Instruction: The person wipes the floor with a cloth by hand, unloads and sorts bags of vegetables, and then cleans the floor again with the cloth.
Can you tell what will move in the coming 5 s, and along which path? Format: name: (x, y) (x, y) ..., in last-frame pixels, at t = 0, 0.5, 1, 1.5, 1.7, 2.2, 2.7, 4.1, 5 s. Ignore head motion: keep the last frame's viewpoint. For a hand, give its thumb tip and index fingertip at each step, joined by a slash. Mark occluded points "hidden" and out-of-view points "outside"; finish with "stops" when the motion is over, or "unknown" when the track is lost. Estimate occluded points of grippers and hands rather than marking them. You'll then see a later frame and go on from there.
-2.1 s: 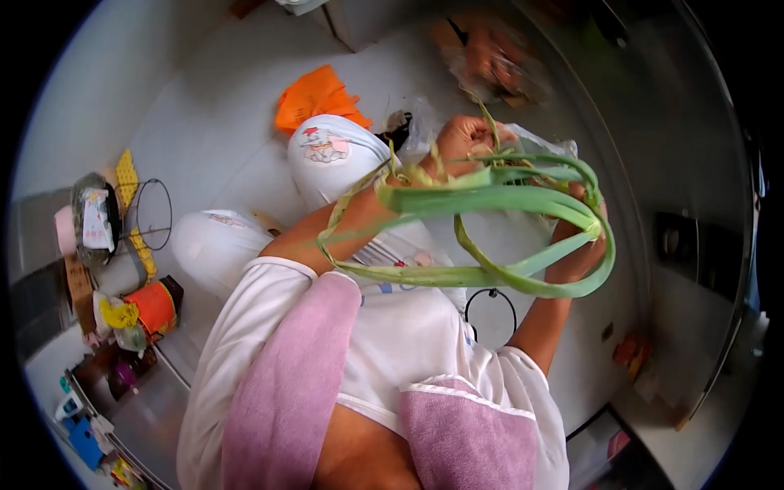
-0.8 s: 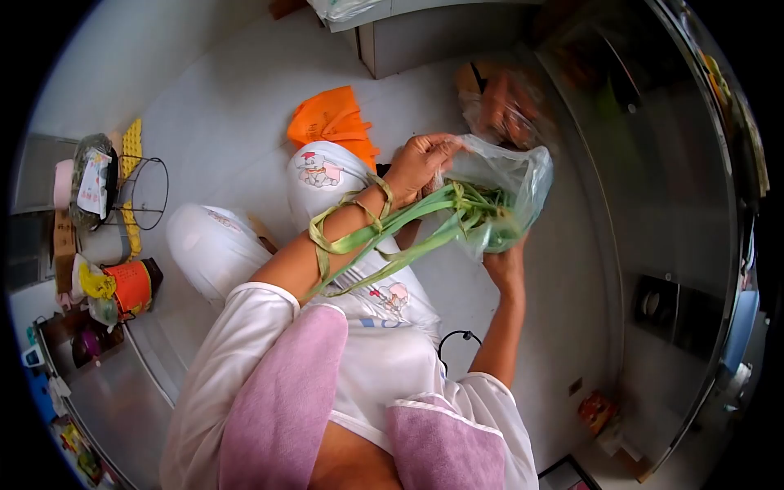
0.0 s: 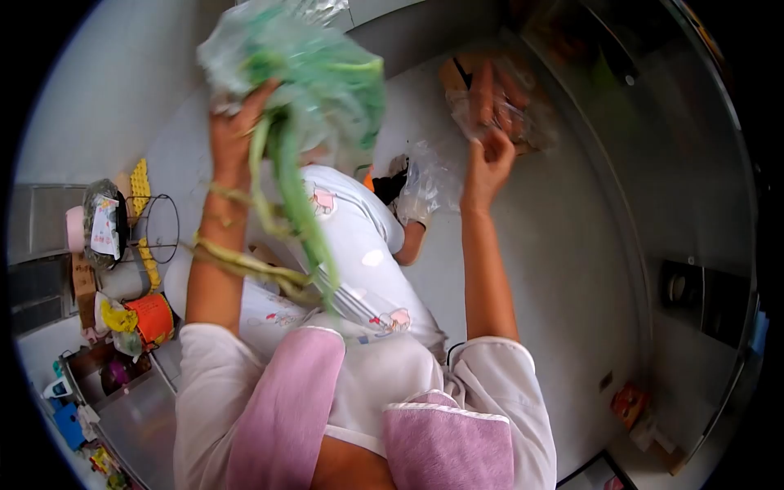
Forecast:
plastic bag of green onions: (298, 83) (198, 190) (216, 137) (468, 67) (556, 102) (608, 158) (479, 179) (481, 183) (264, 117)
plastic bag of carrots: (499, 103) (494, 103) (483, 159) (493, 210) (478, 219) (485, 228) hidden (476, 231) hidden
shallow cardboard box: (466, 76) (466, 76) (466, 76) (507, 158) (525, 182) (541, 264) (525, 181) (539, 171) (341, 12)
left hand: (275, 97)/(267, 77) (157, 192)/(159, 190) (187, 158)/(185, 148) (435, 29)/(443, 5) (558, 41)/(554, 28) (585, 95)/(590, 103) (441, 134)/(442, 139) (451, 130)/(452, 132) (184, 147)/(191, 140)
right hand: (471, 140)/(495, 130) (508, 141)/(511, 135) (488, 208)/(498, 197) (492, 266)/(496, 258) (507, 271)/(504, 265) (589, 258)/(600, 246) (537, 246)/(551, 246) (542, 230)/(538, 223) (329, 94)/(321, 63)

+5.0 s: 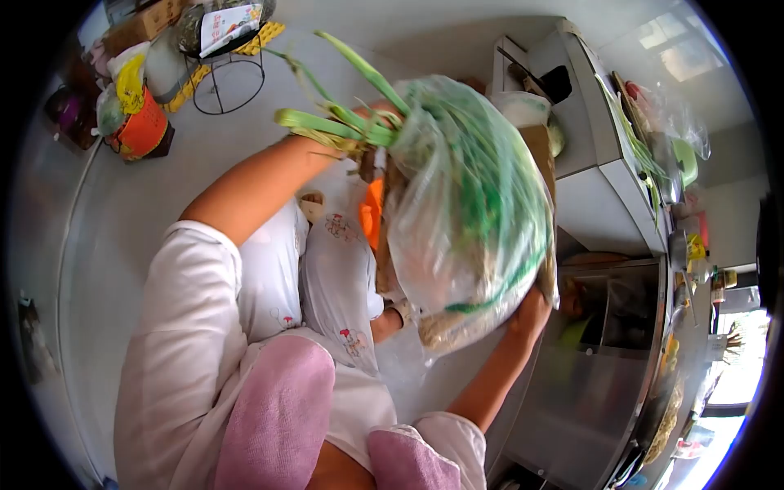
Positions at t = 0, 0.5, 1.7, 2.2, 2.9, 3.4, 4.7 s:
plastic bag of green onions: (463, 196) (360, 110) (451, 109) (437, 98) (396, 96) (395, 99) (402, 103)
plastic bag of carrots: hidden hidden (426, 127) (417, 125) hidden hidden (367, 110)
shallow cardboard box: (539, 196) (425, 86) (441, 145) (457, 129) (409, 116) (413, 117) (393, 124)
small pinkish-brown rag: hidden hidden (404, 103) (395, 128) hidden hidden (348, 110)
gray tile panel: hidden hidden hidden (486, 99) (486, 99) (464, 111) (479, 132)
left hand: (405, 123)/(405, 123) (274, 71)/(274, 71) (413, 83)/(417, 88) (411, 110)/(410, 116) (359, 85)/(360, 89) (355, 86)/(357, 90) (364, 98)/(368, 100)
right hand: (531, 265)/(540, 245) (433, 111)/(432, 107) (478, 137)/(478, 140) (473, 136)/(473, 145) (418, 106)/(425, 108) (472, 118)/(462, 116) (487, 132)/(490, 137)

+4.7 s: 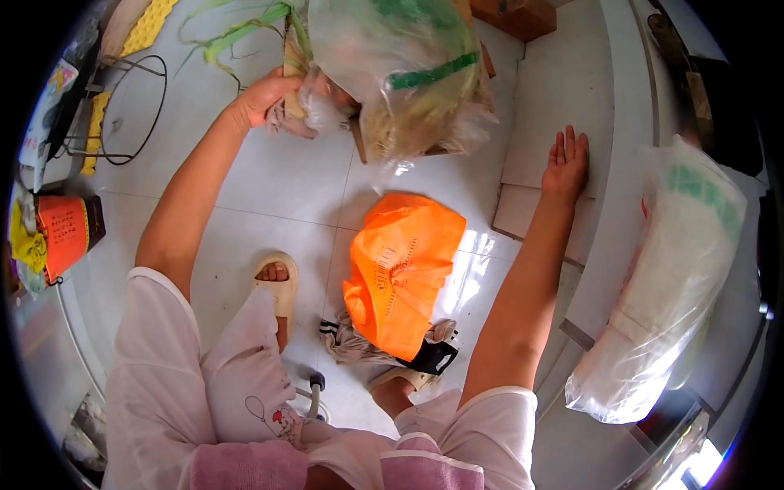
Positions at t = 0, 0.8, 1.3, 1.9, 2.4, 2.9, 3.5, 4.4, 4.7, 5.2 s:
plastic bag of green onions: (398, 64) (466, 85) (470, 119) (388, 137) stops
plastic bag of carrots: (321, 100) (495, 155) (506, 160) (487, 161) stops
shallow cardboard box: (380, 129) (469, 152) (476, 154) stops
orange tote bag: (402, 269) (402, 269) (402, 269) (443, 284) (474, 125) (506, 90) hidden hidden (502, 77) (502, 77)
empty clear plastic bag: hidden hidden hidden hidden hidden (415, 439) (415, 439) (436, 392) (434, 356) (362, 306)
black cloth: (431, 356) (431, 356) (431, 356) (431, 356) (431, 356) (431, 356) (410, 348) (391, 257) stops
small pinkish-brown rag: (279, 118) (448, 195) (440, 207) (363, 262) (311, 243) (301, 258) (314, 286) (312, 303) (321, 314) (329, 299)
gray tile panel: (557, 110) (557, 179) stops
left hand: (305, 82)/(319, 77) (472, 157)/(472, 157) (484, 175)/(477, 166) (411, 252)/(410, 245) (305, 166)/(325, 213) (307, 200)/(323, 233) (345, 255)/(349, 260) (354, 312)/(363, 289) (366, 325)/(384, 287) (362, 279)/(383, 262)
right hand: (580, 138)/(580, 134) (574, 176)/(579, 165) (467, 256)/(491, 244) (466, 312)/(474, 290) (553, 148)/(547, 113) (605, 49)/(579, 27) (403, 363)/(434, 330) (457, 384)/(458, 387) (493, 331)/(500, 313) (383, 312)/(429, 265)

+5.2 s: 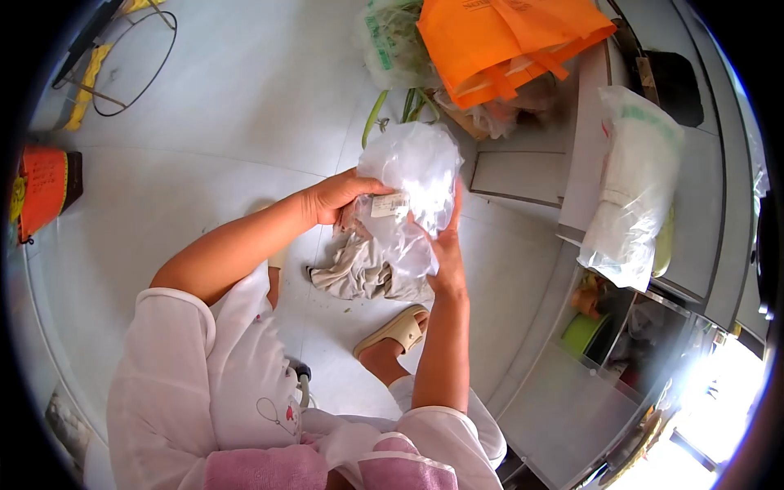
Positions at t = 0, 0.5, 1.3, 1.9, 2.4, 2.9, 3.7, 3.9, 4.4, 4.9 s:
plastic bag of green onions: (398, 47) (398, 47) (398, 47) (398, 47) (398, 47) (398, 47) (398, 47) (398, 47) (440, 118) (397, 56)
empty clear plastic bag: (410, 190) (557, 111) (546, 90) (538, 119) stops
beige cloth with black stripes: (361, 269) (361, 269) (361, 269) (377, 256) (414, 138) (441, 237) (450, 220) (446, 228) (447, 192) (466, 294)
black cloth: (394, 197) (394, 197) (394, 197) (394, 197) (450, 143) (469, 252) (471, 204) (468, 213) (470, 169) (499, 267)
small pinkish-brown rag: (352, 217) (337, 202) (319, 197) (306, 190) (296, 157) (340, 174) (333, 183) (381, 170) (411, 152) (342, 175)
left hand: (390, 190)/(402, 184) (371, 175)/(383, 161) (347, 171)/(357, 160) (322, 163)/(328, 155) (295, 152)/(303, 139) (338, 175)/(343, 161) (349, 172)/(354, 159) (419, 162)/(403, 145) (450, 135)/(439, 139) (379, 168)/(369, 161)
right hand: (409, 220)/(446, 181) (553, 121)/(561, 121) (562, 119)/(556, 122) (380, 258)/(380, 238) (399, 125)/(412, 100) (444, 230)/(456, 213) (452, 226)/(458, 208) (439, 238)/(455, 222) (426, 160)/(450, 142) (474, 280)/(495, 281)

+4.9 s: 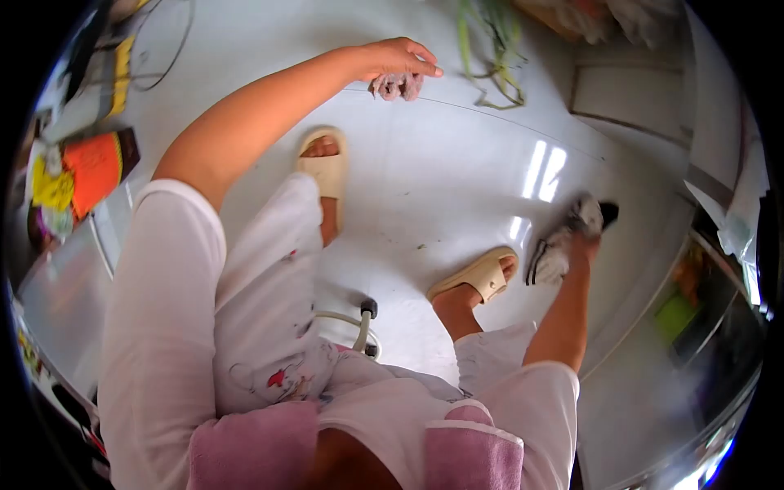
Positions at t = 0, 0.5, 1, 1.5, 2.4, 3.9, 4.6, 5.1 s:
beige cloth with black stripes: (564, 243) (337, 115) (396, 206) (428, 342) (210, 364) (223, 150) (377, 203) (191, 188)
black cloth: (605, 214) (284, 91) (345, 184) (383, 361) (173, 373) hidden (363, 262) hidden
small pinkish-brown rag: (396, 86) (246, 166) (241, 168) (293, 229) hidden (207, 203) (364, 197) hidden
left hand: (441, 73)/(432, 68) (244, 153)/(241, 146) (234, 169)/(235, 156) (306, 250)/(316, 238) (264, 282)/(268, 243) (245, 172)/(216, 157) (410, 227)/(419, 206) (228, 231)/(203, 224)
right hand: (576, 226)/(599, 231) (408, 114)/(399, 81) (422, 207)/(405, 188) (489, 279)/(489, 251) (268, 296)/(243, 253) (227, 157)/(217, 134) (433, 216)/(432, 196) (198, 217)/(185, 216)

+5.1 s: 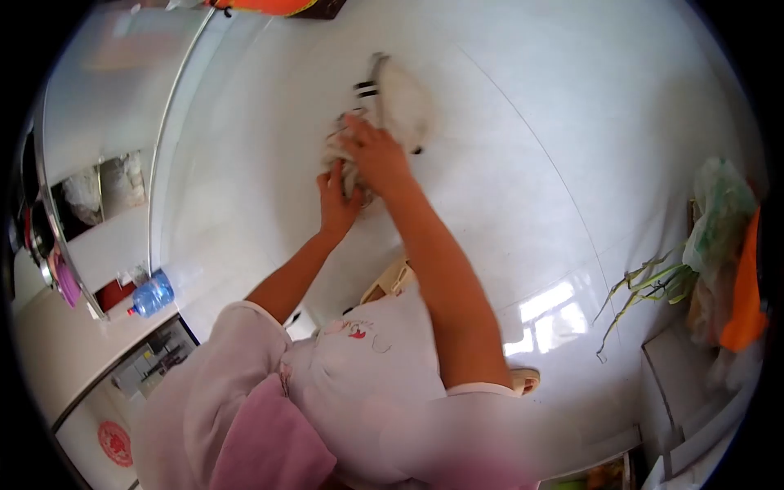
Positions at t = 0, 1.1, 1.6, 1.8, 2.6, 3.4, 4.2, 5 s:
beige cloth with black stripes: (380, 122) (589, 332) (570, 321) (561, 294) (384, 200) (438, 142) (414, 167) (421, 163)
black cloth: hidden (536, 332) (524, 321) (497, 308) (361, 239) (402, 181) (395, 210) (401, 214)
small pinkish-brown rag: hidden (555, 274) (558, 268) (568, 223) (316, 216) (363, 130) (352, 173) (355, 178)
left hand: (364, 191)/(345, 159) (567, 323)/(581, 314) (564, 313)/(569, 314) (574, 267)/(579, 277) (349, 215)/(351, 183) (402, 145)/(424, 122) (396, 196)/(396, 148) (414, 178)/(394, 138)
right hand: (357, 156)/(343, 139) (568, 328)/(588, 331) (545, 318)/(572, 334) (529, 287)/(571, 296) (397, 234)/(376, 202) (436, 191)/(445, 150) (408, 185)/(416, 180) (429, 180)/(452, 171)

